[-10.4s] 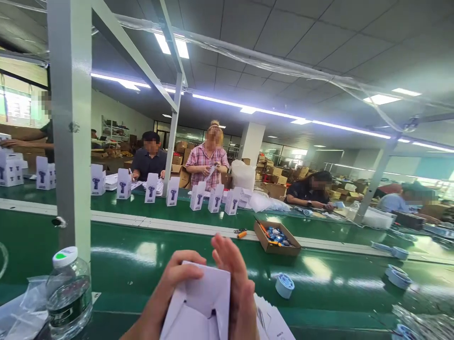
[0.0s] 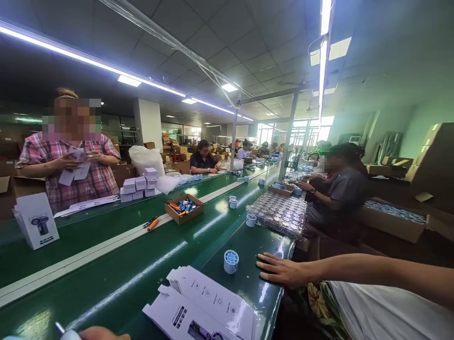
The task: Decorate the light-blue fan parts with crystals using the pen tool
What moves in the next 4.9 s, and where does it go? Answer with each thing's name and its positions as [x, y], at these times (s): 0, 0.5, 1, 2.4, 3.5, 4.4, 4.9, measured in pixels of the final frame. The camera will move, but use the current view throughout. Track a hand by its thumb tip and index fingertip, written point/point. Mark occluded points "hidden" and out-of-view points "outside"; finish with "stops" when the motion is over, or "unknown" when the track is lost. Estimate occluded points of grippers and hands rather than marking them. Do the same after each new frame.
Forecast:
white pen tool: [65, 333] outside outside outside outside outside outside
light-blue round fan part: hidden hidden hidden outside outside outside [97, 331]
right hand: [280, 289]/[268, 276] [283, 270]/[277, 271] outside outside outside outside unknown

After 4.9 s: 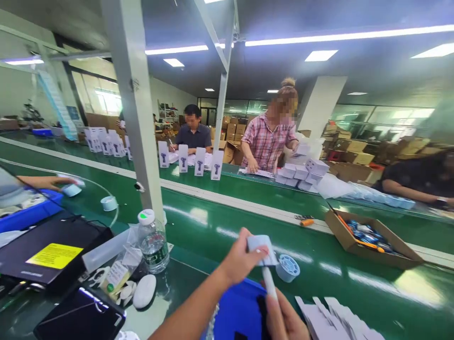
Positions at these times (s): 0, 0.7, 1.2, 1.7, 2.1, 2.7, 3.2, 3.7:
white pen tool: [252, 289] [243, 290] [248, 290] [277, 294] [273, 294] [256, 303] [316, 291] [313, 294]
light-blue round fan part: [261, 250] [257, 241] stops
light-blue round fan part: [109, 203] [109, 203] [173, 220] [212, 234] [215, 233] [280, 251] [401, 285] [409, 289]
left hand: [267, 247]/[254, 241] [204, 221]/[197, 213] [190, 227]/[183, 226] [215, 230]/[213, 230] [219, 227]/[214, 230] unknown

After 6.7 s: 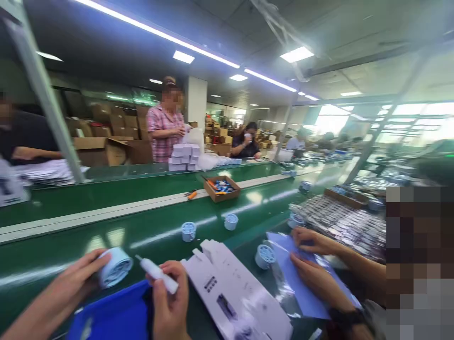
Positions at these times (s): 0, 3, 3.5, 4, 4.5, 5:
white pen tool: [157, 275] hidden hidden hidden [100, 330] [97, 336]
light-blue round fan part: [115, 267] hidden hidden [25, 309] outside outside

